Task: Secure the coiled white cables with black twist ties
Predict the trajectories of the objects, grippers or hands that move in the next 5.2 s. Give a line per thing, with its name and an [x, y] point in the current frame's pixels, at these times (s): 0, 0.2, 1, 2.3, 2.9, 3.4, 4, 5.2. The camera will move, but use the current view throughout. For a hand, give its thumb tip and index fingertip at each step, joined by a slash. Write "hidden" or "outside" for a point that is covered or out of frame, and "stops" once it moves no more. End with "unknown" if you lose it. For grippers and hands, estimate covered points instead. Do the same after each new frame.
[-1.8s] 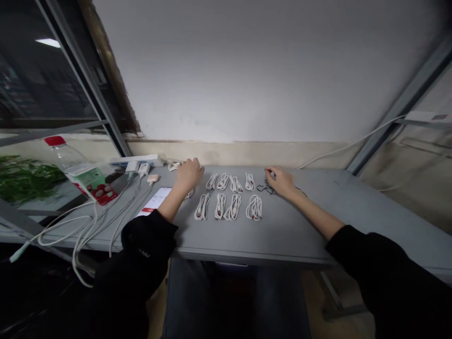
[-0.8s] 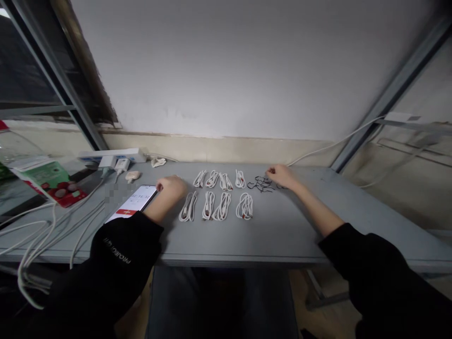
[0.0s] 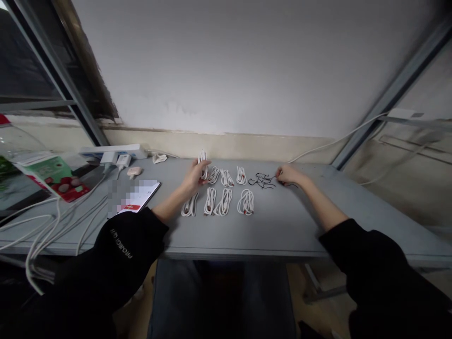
coiled white cable: [204, 165] [201, 163] [220, 167] [215, 167] [220, 172] [231, 176] stops
black twist tie: [280, 179] [279, 179] [251, 156] [228, 174] stops
left hand: [209, 162]/[207, 162] [213, 163]/[208, 164] [225, 170]/[222, 174] [226, 168]/[222, 178] [227, 174]/[224, 182] [226, 180]/[227, 179] [227, 179]/[225, 181] [228, 176]/[228, 183]
right hand: [280, 181]/[276, 181] [280, 181]/[276, 180] [254, 163]/[247, 156] [233, 183]/[231, 179] [238, 181]/[232, 181] [236, 185]/[228, 184] [233, 181]/[228, 182] [233, 180]/[230, 180]

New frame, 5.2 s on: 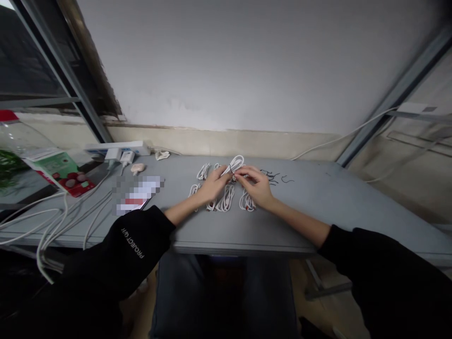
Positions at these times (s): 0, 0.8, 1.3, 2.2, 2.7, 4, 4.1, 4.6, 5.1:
left hand: [231, 172]/[230, 178] [229, 164]/[222, 181] [232, 166]/[224, 186] [236, 178]/[235, 165] [233, 177]/[238, 169] [234, 174]/[241, 172] [233, 175]/[239, 170] [233, 176]/[236, 164] [233, 173]/[240, 171]
right hand: [236, 175]/[232, 175] [231, 180]/[231, 180] [230, 184]/[231, 178] [234, 174]/[235, 175] [233, 174]/[235, 177] [233, 177]/[238, 180] [232, 177]/[237, 182] [234, 176]/[240, 184] [239, 172]/[240, 179]

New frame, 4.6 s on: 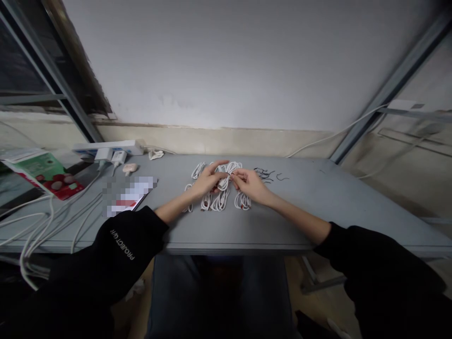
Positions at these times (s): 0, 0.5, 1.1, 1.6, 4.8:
left hand: [227, 175]/[230, 163] [228, 172]/[234, 170] [230, 169]/[226, 167] [225, 171]/[227, 173] unknown
right hand: [228, 175]/[234, 183] [234, 171]/[235, 178] [232, 174]/[229, 179] [233, 173]/[229, 176] [239, 167]/[236, 168]

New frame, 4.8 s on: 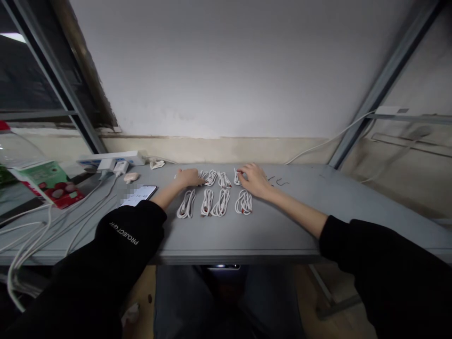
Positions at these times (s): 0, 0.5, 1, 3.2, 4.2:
coiled white cable: hidden [198, 158] [230, 165] [228, 173] [231, 166]
right hand: [239, 173]/[236, 174] [227, 157]/[226, 159] [223, 159]/[223, 161] [224, 165]/[224, 166] [226, 161]/[229, 165]

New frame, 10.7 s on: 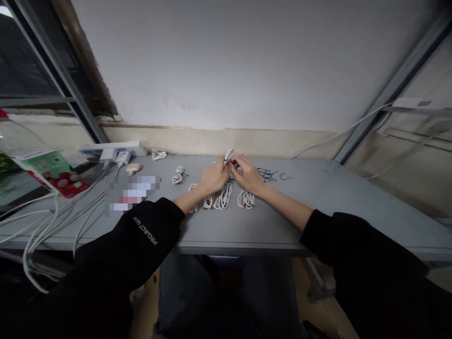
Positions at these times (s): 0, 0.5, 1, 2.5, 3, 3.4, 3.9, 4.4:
coiled white cable: [228, 158] [225, 158] [230, 156] [232, 159] [219, 161] [219, 161] [232, 166] [235, 171]
black twist tie: [228, 162] [226, 162] [230, 158] [231, 160] [220, 159] [219, 159] [235, 163] [239, 167]
right hand: [231, 164]/[228, 165] [228, 164]/[228, 157] [236, 158]/[232, 158] [230, 155]/[233, 166] [218, 156]/[223, 165] [220, 163]/[224, 167] [233, 161]/[238, 166] [234, 166]/[242, 168]

